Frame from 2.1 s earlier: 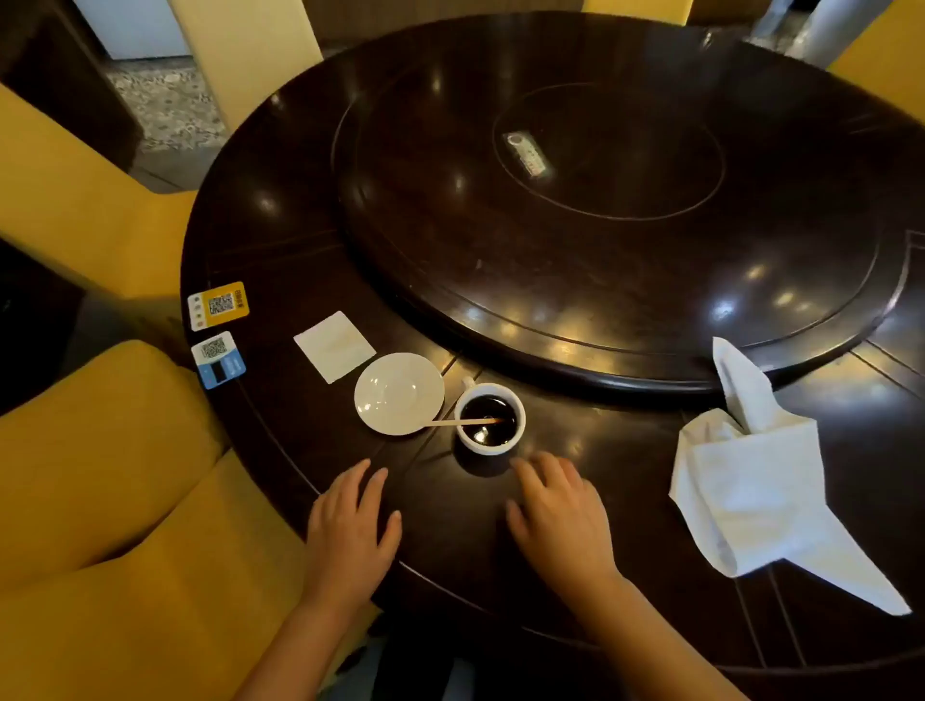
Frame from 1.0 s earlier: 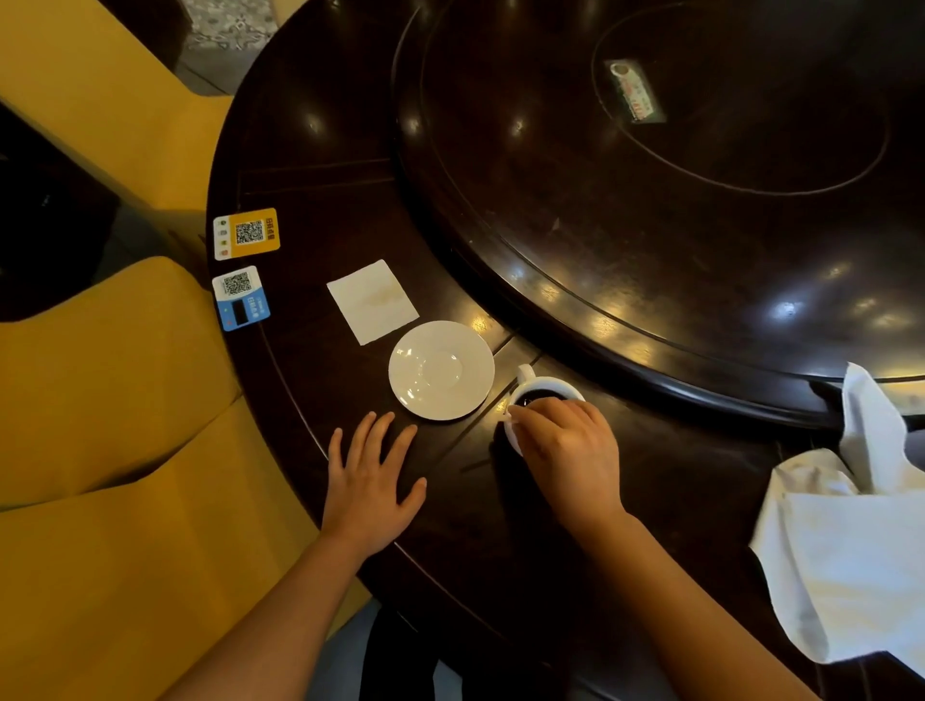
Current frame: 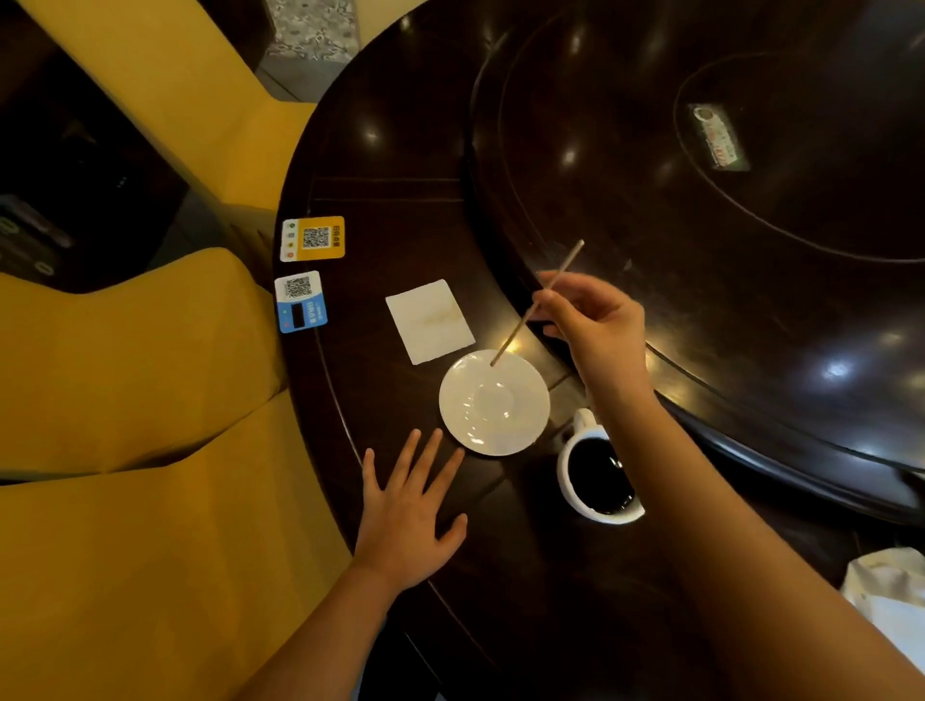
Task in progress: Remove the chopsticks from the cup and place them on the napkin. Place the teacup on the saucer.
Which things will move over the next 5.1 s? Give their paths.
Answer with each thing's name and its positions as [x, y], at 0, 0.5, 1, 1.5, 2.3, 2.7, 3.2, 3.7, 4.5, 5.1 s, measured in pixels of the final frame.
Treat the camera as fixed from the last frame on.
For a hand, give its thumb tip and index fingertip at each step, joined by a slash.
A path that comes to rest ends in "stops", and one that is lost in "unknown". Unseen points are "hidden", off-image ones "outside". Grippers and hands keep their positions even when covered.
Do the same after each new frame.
thin wooden stir stick: [538, 302] [394, 320] [399, 333] stops
white teacup with dark drink: [601, 474] [601, 474] [601, 474] [601, 474] [596, 467] [569, 439] [499, 377] [490, 390] [489, 396] [502, 407]
left hand: [466, 513]/[455, 450] [465, 511]/[454, 447] [467, 513]/[457, 451] [465, 513]/[454, 453] [464, 512]/[453, 450] [464, 511]/[455, 450] [465, 512]/[453, 451] [464, 514]/[451, 452] [463, 515]/[450, 454] [591, 581]/[579, 561]
right hand: [537, 293]/[531, 277] [393, 329]/[380, 320] [391, 339]/[378, 324] [376, 368]/[384, 343] [559, 495]/[597, 410] [534, 468]/[568, 381] [470, 403]/[495, 324] [461, 418]/[483, 337] [462, 427]/[483, 344] [630, 534]/[649, 523]

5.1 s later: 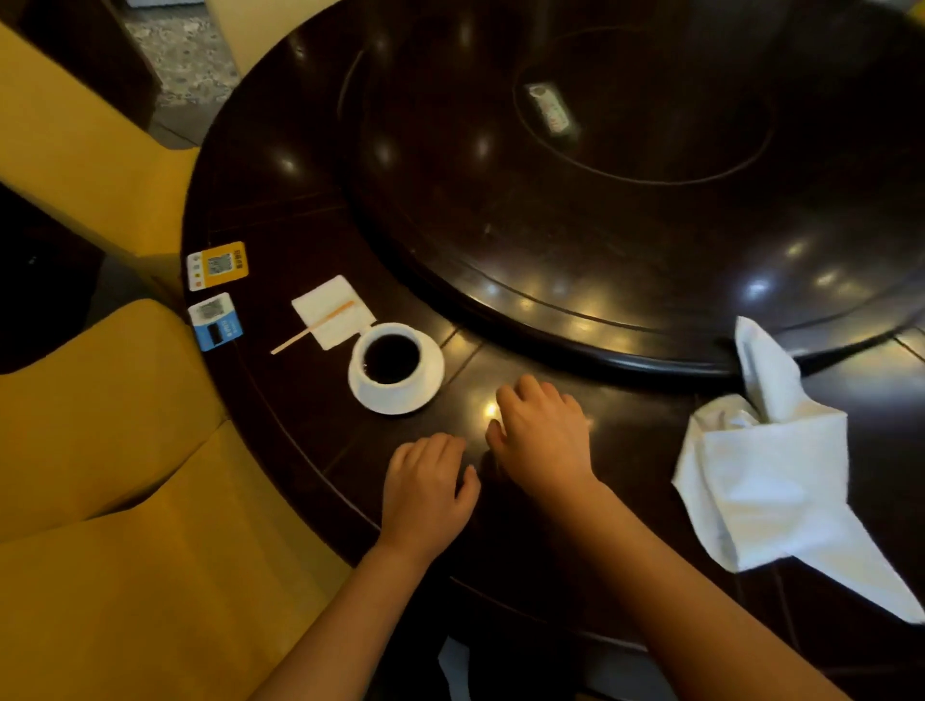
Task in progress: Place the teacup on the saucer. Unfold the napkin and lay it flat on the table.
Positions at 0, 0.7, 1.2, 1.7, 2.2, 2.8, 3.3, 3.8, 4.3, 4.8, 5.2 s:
white cloth napkin: [773, 480] [732, 466] [740, 461] [604, 395] [619, 437] [766, 107] [661, 307] [613, 387] [606, 431] [601, 469] [599, 466]
left hand: [471, 467]/[466, 459] [679, 528]/[697, 493] [696, 453]/[700, 460] [679, 290]/[690, 302] [524, 319]/[537, 333] outside [513, 374]/[511, 374] [476, 497]/[479, 487] [448, 565]/[457, 547] [442, 612]/[445, 583] [569, 566]/[574, 512]
right hand: [493, 425]/[506, 413] [717, 577]/[738, 534] [803, 495]/[809, 458] [835, 386]/[821, 388] [871, 441]/[858, 445] outside [803, 448]/[786, 444] [695, 561]/[690, 559] [691, 644]/[686, 631] [679, 691]/[679, 670] [588, 574]/[607, 526]

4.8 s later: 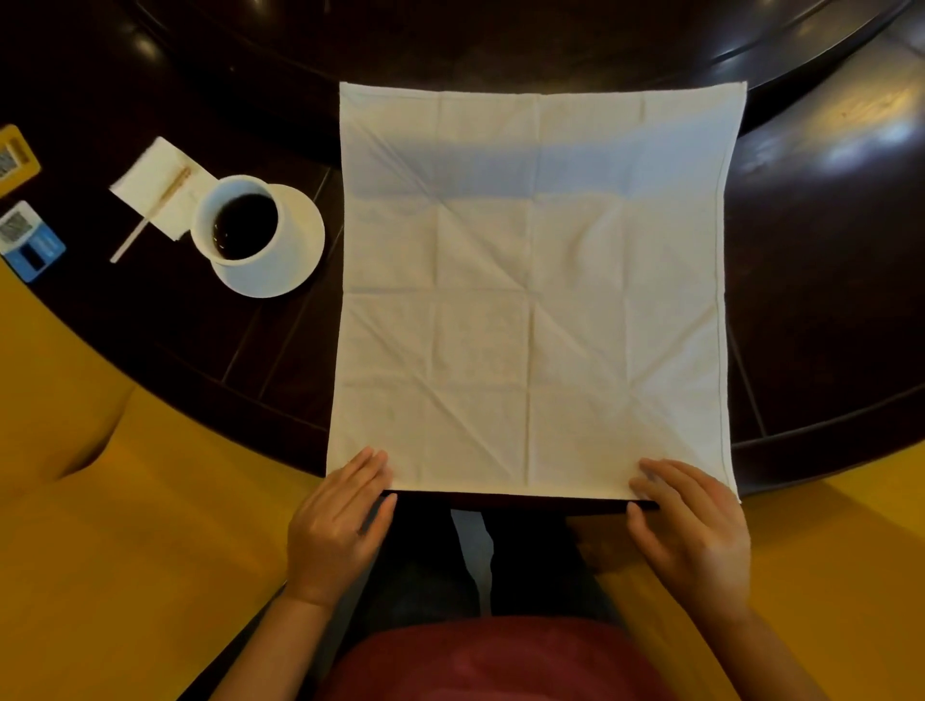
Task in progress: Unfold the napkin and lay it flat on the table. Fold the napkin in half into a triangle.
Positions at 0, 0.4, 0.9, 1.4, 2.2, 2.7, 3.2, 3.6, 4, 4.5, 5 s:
white cloth napkin: [532, 293] [531, 291] [531, 291] [531, 291] [531, 291] [546, 300] [567, 319] [518, 283] [502, 270] [491, 264] [510, 273]
left hand: [386, 484]/[385, 456] [517, 405]/[513, 349] [467, 315]/[445, 259] [462, 247]/[452, 194] [589, 379]/[587, 324] [604, 394]/[600, 336] [618, 404]/[616, 362] [487, 244]/[494, 253] [395, 186]/[400, 190] [382, 202]/[362, 190] [522, 328]/[496, 274]
right hand: [639, 491]/[640, 472] [537, 407]/[551, 355] [586, 318]/[611, 269] [596, 243]/[609, 190] [663, 464]/[637, 390] [712, 473]/[703, 469] [634, 361]/[631, 349] [543, 180]/[535, 171] [446, 111]/[444, 109] [446, 129]/[449, 113] [539, 292]/[549, 234]

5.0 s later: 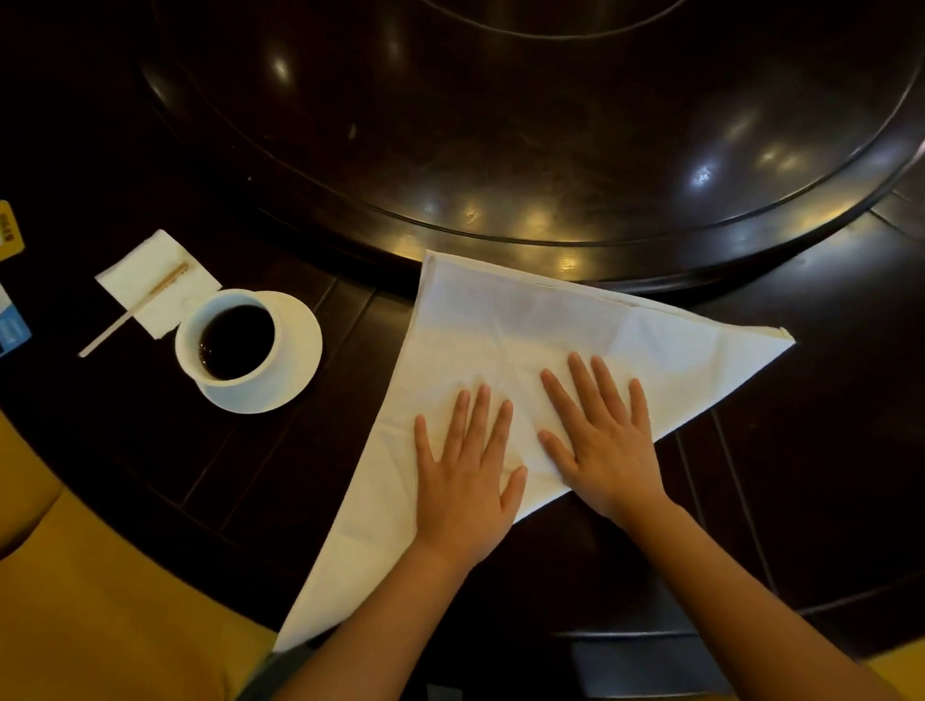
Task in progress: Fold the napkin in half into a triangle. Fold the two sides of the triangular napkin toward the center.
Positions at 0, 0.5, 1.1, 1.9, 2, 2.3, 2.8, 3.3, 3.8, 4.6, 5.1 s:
white cloth napkin: [513, 405] [567, 488] [562, 489] [562, 489] [562, 489] [562, 489] [562, 489] [562, 489] [543, 489] [607, 529] [536, 489]
left hand: [522, 466]/[498, 402] [540, 546]/[544, 474] [573, 538]/[554, 461] [553, 531]/[545, 462] [517, 526]/[509, 458] [376, 532]/[363, 468] [540, 511]/[516, 440] [563, 514]/[525, 436] [632, 530]/[596, 448] [624, 511]/[587, 439] [611, 514]/[584, 440]
right hand: [542, 429]/[554, 368] [576, 553]/[612, 493] [647, 541]/[664, 478] [578, 504]/[593, 448] [573, 506]/[591, 447] [573, 507]/[591, 447] [539, 403]/[535, 353] [661, 462]/[685, 407] [807, 567]/[840, 540] [799, 485]/[744, 487] [598, 357]/[601, 356]

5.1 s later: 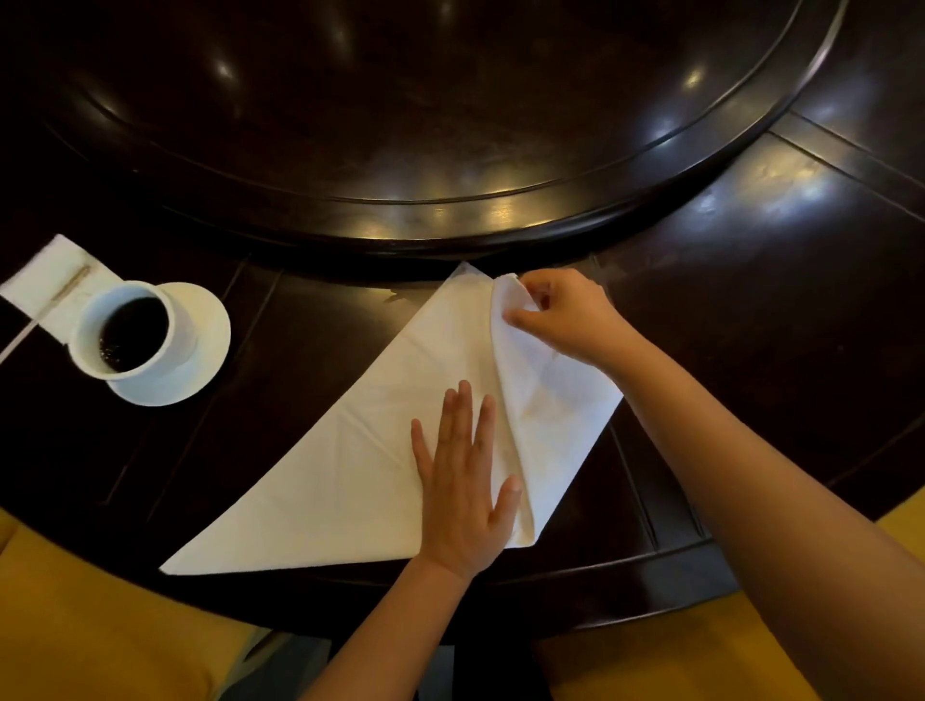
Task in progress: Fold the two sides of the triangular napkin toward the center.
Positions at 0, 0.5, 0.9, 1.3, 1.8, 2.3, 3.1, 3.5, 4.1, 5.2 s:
white cloth napkin: [441, 441] [431, 433] [435, 436] [435, 436] [435, 436] [435, 436] [449, 427] [422, 430] [448, 409] [485, 405]
left hand: [519, 457]/[487, 388] [531, 467]/[507, 403] [532, 489]/[506, 422] [531, 523]/[520, 454] [524, 525]/[500, 448] [463, 514]/[436, 443] [221, 551]/[202, 532] [179, 516]/[185, 494] [374, 405]/[402, 406] [441, 411]/[411, 351]
right hand: [499, 307]/[507, 307] [490, 304]/[492, 266] [477, 336]/[469, 284] [464, 305]/[482, 256] [533, 462]/[523, 388] [482, 416]/[484, 347] [366, 471]/[372, 401] [364, 471]/[368, 402] [397, 429]/[396, 415] [440, 335]/[431, 290]

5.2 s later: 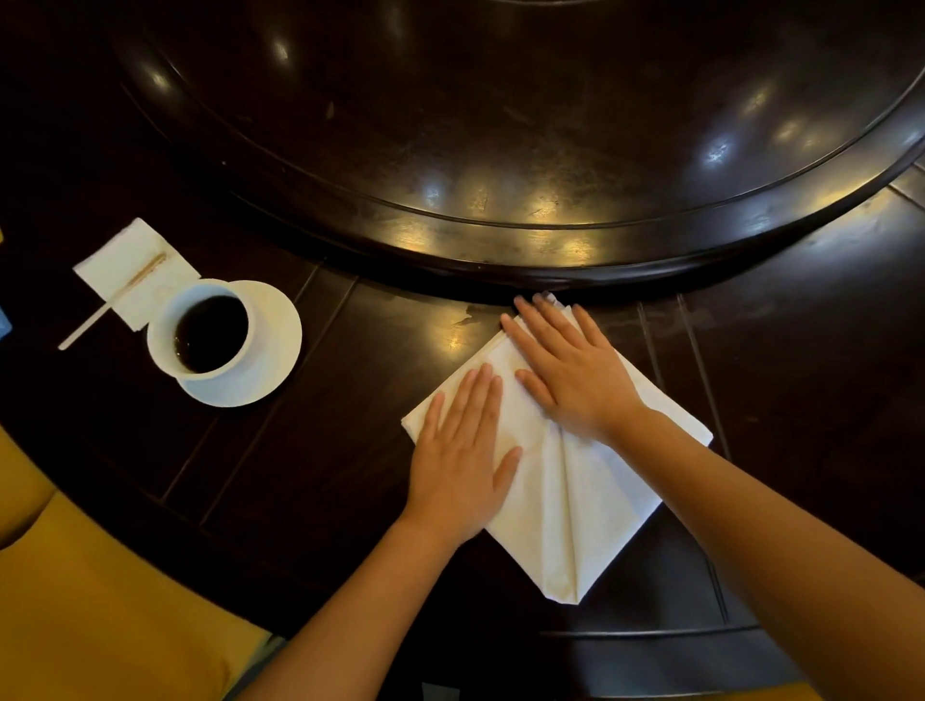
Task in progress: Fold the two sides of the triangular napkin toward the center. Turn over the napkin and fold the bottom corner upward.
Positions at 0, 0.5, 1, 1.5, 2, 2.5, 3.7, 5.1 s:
white cloth napkin: [556, 445] [556, 445] [556, 445] [539, 485] [540, 482] [599, 409] [543, 475] [543, 475]
left hand: [506, 444]/[480, 376] [560, 555]/[595, 489] [550, 602]/[579, 530] [476, 407]/[460, 369] [472, 402]/[468, 405] [448, 401]/[455, 387] [540, 477]/[504, 402] [565, 628]/[574, 545]
right hand: [516, 366]/[507, 315] [518, 365]/[509, 314] [514, 374]/[509, 319] [586, 409]/[601, 375] [591, 406]/[603, 396] [732, 468]/[729, 450] [528, 422]/[512, 371] [581, 528]/[589, 462]

